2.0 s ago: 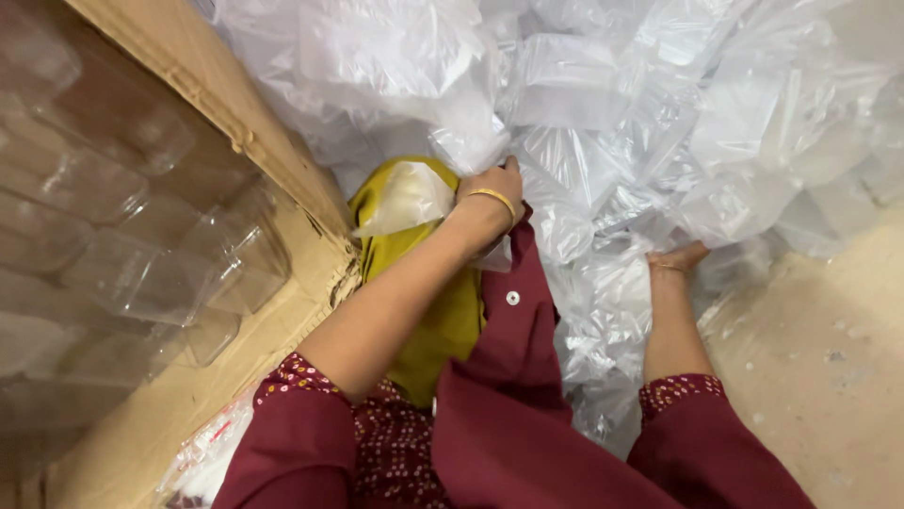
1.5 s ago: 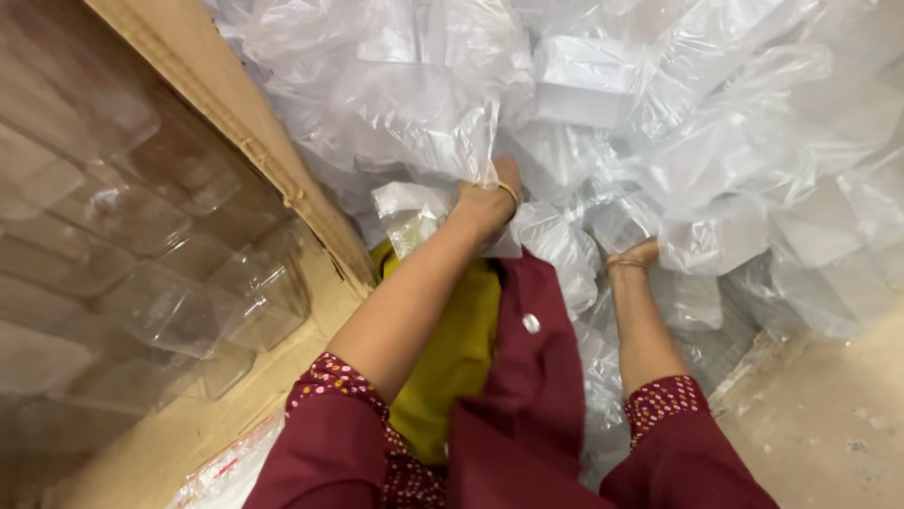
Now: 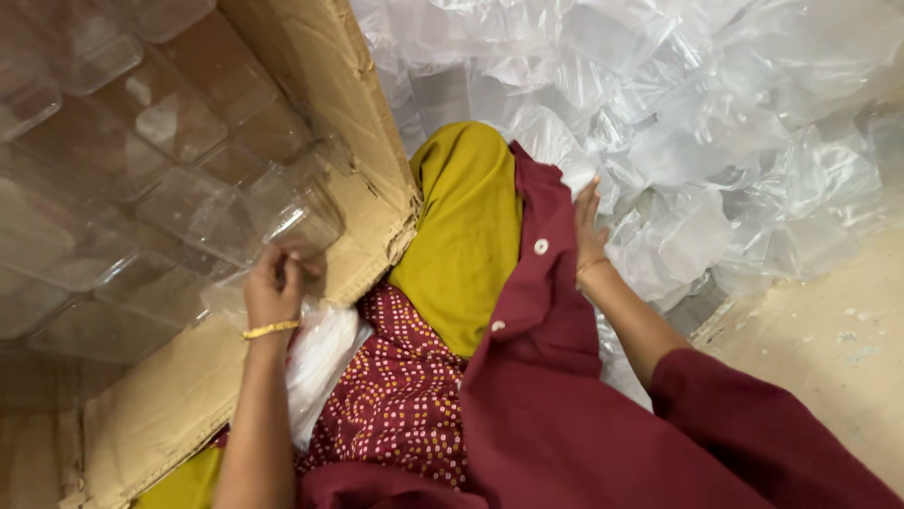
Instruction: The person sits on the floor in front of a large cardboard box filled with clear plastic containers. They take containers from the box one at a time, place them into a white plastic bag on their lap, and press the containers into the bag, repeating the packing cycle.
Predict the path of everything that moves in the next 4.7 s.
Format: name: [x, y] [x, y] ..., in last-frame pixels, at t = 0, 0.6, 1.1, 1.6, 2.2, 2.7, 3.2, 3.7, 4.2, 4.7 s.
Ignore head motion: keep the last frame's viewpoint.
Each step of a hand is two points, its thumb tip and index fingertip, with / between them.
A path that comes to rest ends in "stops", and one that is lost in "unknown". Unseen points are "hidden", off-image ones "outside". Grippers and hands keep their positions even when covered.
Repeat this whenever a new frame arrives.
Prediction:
clear plastic bag: [247, 290] [267, 294] [291, 310] [310, 289] [306, 296] [303, 311] [243, 316] [385, 423] [279, 265] [238, 329]
clear lidded plastic container: [268, 191] [268, 191] [268, 191] [268, 191] [268, 191] [268, 191] [268, 191] [268, 191] [235, 196] [248, 265]
left hand: [293, 254]/[301, 241] [300, 250]/[311, 243] [248, 251]/[240, 219] [269, 265]/[261, 247] [271, 278]/[260, 255] [237, 330]/[240, 320] [220, 341]/[225, 315] [275, 448]/[289, 445] [299, 264]/[292, 253] [249, 300]/[223, 270]
right hand: [544, 229]/[567, 185] [527, 193]/[534, 159] [521, 103]/[522, 72] [319, 251]/[316, 243] [307, 252]/[303, 246] [336, 255]/[335, 260] [269, 311]/[263, 287] [495, 328]/[469, 338] [293, 197]/[266, 173] [290, 236]/[256, 214]

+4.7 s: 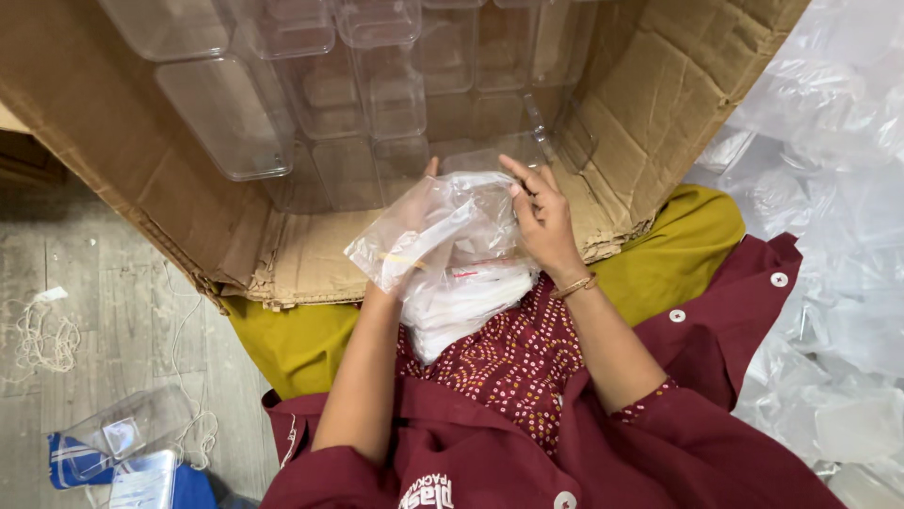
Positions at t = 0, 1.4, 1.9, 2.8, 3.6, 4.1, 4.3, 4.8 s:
clear plastic bag: [431, 233] [468, 258] [661, 186] hidden hidden hidden hidden hidden
clear lidded plastic container: [477, 191] [483, 250] [664, 193] hidden hidden hidden hidden hidden
clear plastic container: [516, 180] [516, 180] [516, 180] [516, 180] [484, 223] [481, 227] [472, 235] [464, 221]
clear plastic lid: hidden hidden hidden hidden [584, 200] [539, 186] [554, 184] [554, 184]
clear plastic container: hidden hidden hidden [550, 118] [562, 161] [550, 130] stops
left hand: [465, 217]/[464, 183] [467, 247]/[469, 234] [477, 222]/[487, 225] [469, 213]/[481, 215] [394, 181]/[439, 176] [462, 197]/[457, 155] [448, 207]/[446, 162] [418, 215]/[402, 155]
right hand: [510, 190]/[501, 158] [521, 199]/[510, 188] [690, 257]/[702, 224] [540, 114]/[539, 105] [595, 177]/[584, 169] [501, 229]/[484, 224] [510, 208]/[480, 194] [560, 189]/[560, 154]

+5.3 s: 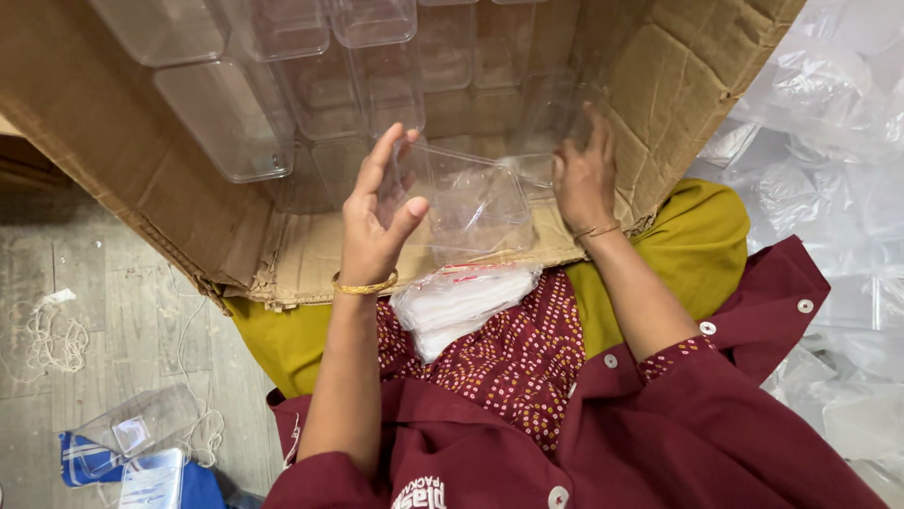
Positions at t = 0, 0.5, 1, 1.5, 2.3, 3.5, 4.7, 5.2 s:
clear plastic container: [459, 202] [472, 230] [471, 259] [389, 233] [435, 249] [449, 269] [435, 260] [397, 227]
clear plastic lid: [544, 167] [508, 209] [540, 238] [576, 187] [478, 244] [479, 267] [477, 263] [556, 181]
clear plastic container: [551, 116] [547, 149] stops
left hand: [427, 203]/[395, 131] [478, 251]/[463, 163] [468, 275]/[460, 180] [365, 237]/[322, 153] [478, 298]/[462, 193] [467, 315]/[469, 222] [363, 229]/[378, 214] [364, 257]/[325, 222]
right hand: [555, 158]/[560, 148] [518, 241]/[517, 196] [556, 247]/[538, 238] [547, 234]/[577, 138] [495, 307]/[490, 203] [488, 317]/[488, 232] [464, 303]/[476, 228] [530, 193]/[575, 125]

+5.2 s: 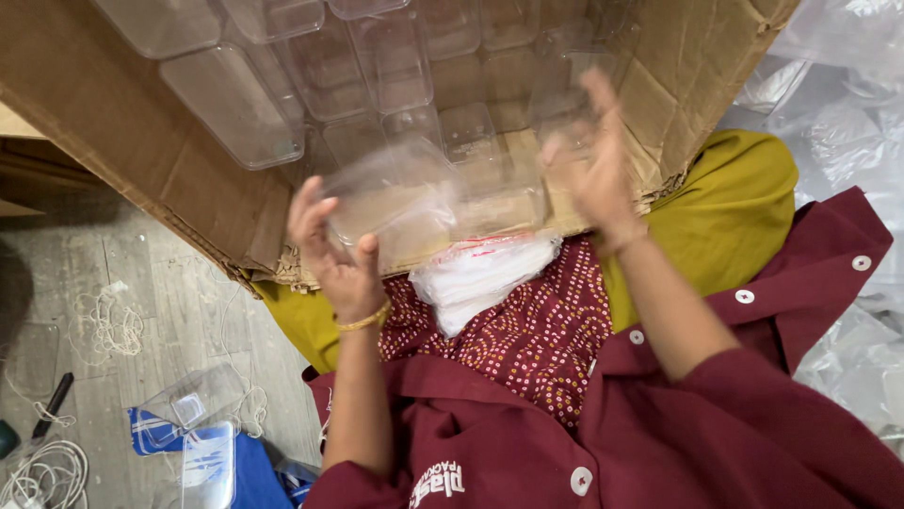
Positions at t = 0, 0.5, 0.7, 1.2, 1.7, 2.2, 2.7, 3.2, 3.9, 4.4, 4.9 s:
clear plastic container: [388, 201] [371, 197] [353, 207] stops
clear plastic lid: [572, 141] hidden hidden hidden hidden [498, 175] [492, 182] [490, 196] [506, 196] [491, 199] [492, 199]
clear plastic container: hidden hidden hidden [435, 181] [402, 187] [437, 194] [448, 192] [449, 200] [464, 200] [455, 201] [457, 203]
left hand: [378, 235]/[337, 202] [383, 218]/[353, 201] [355, 192]/[344, 177] [438, 197]/[391, 127] [399, 205]/[345, 141] [448, 229]/[400, 136] [483, 252]/[452, 143] [492, 257]/[470, 144] [500, 257]/[482, 140] [496, 260]/[482, 147] [501, 260]/[495, 157]

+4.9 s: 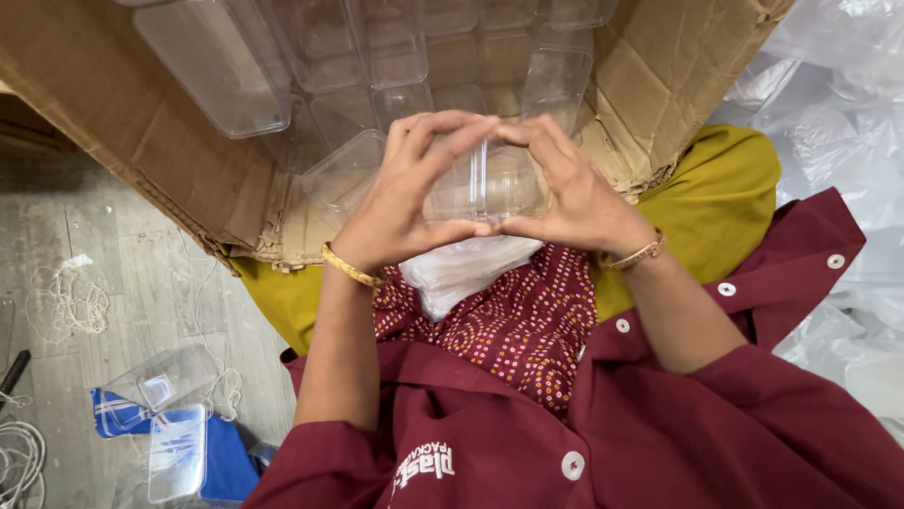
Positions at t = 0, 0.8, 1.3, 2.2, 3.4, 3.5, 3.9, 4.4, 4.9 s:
clear plastic lid: [484, 177] [579, 148] [583, 141] [605, 175] [575, 169] [570, 158] [559, 175] [559, 175] [576, 175]
clear plastic container: [449, 180] [466, 156] [462, 157] [433, 152] [454, 128] stops
clear plastic container with label: [161, 383] [161, 383] [161, 383] [161, 383] [161, 383] [161, 383] [161, 383] [152, 387] outside
left hand: [492, 240]/[491, 132] [453, 193]/[436, 141] [453, 190]/[431, 141] [392, 166]/[387, 140] [442, 183]/[439, 183] [443, 183]/[441, 184] [444, 186]/[443, 181] [196, 347]/[158, 351] [68, 301]/[24, 281]
right hand: [501, 227]/[496, 130] [562, 136]/[609, 87] [574, 149]/[578, 134] [606, 130]/[606, 127] [576, 119]/[604, 98] [547, 138]/[596, 92] [519, 195]/[558, 125] [524, 196]/[554, 142] [537, 202]/[575, 147]

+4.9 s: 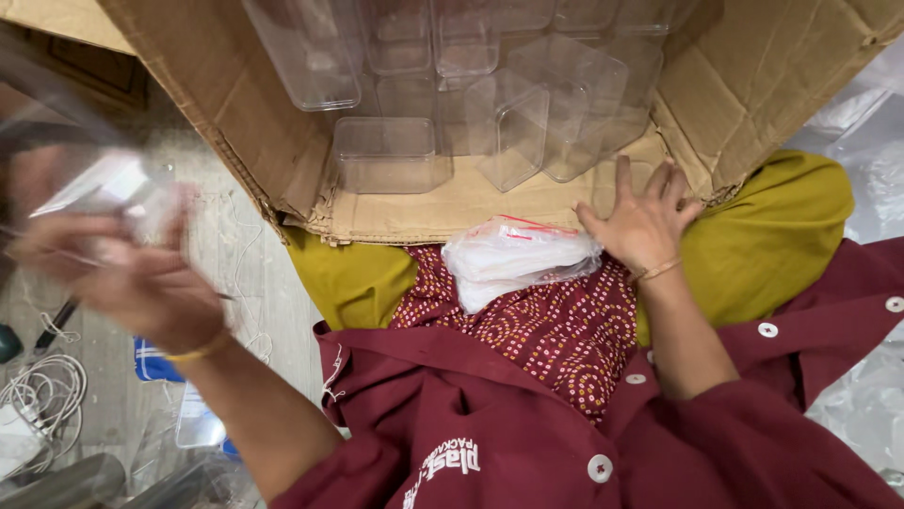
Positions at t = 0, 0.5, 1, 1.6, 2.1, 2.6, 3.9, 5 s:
clear plastic container: [384, 154] [384, 154] [384, 154] [384, 154] [384, 154] [384, 154] [384, 154] [406, 141]
clear plastic lid: [621, 187] [654, 172] [525, 216] [511, 229] [510, 232] [517, 229] [536, 186] [554, 136]
clear plastic container with label: [92, 184] [457, 195] [484, 217] [481, 227] [480, 230] [488, 224] [506, 177] [539, 119]
left hand: [145, 246]/[108, 222] [452, 253]/[415, 155] [494, 270]/[489, 171] [501, 274]/[496, 175] [499, 273]/[495, 176] [502, 269]/[509, 228] [480, 169]/[474, 117] [416, 169]/[393, 132]
right hand: [578, 210]/[623, 159] [645, 195]/[666, 123] [530, 265]/[531, 162] [529, 279]/[520, 189] [528, 280]/[519, 191] [527, 278]/[524, 189] [521, 231]/[545, 139] [533, 172]/[573, 106]

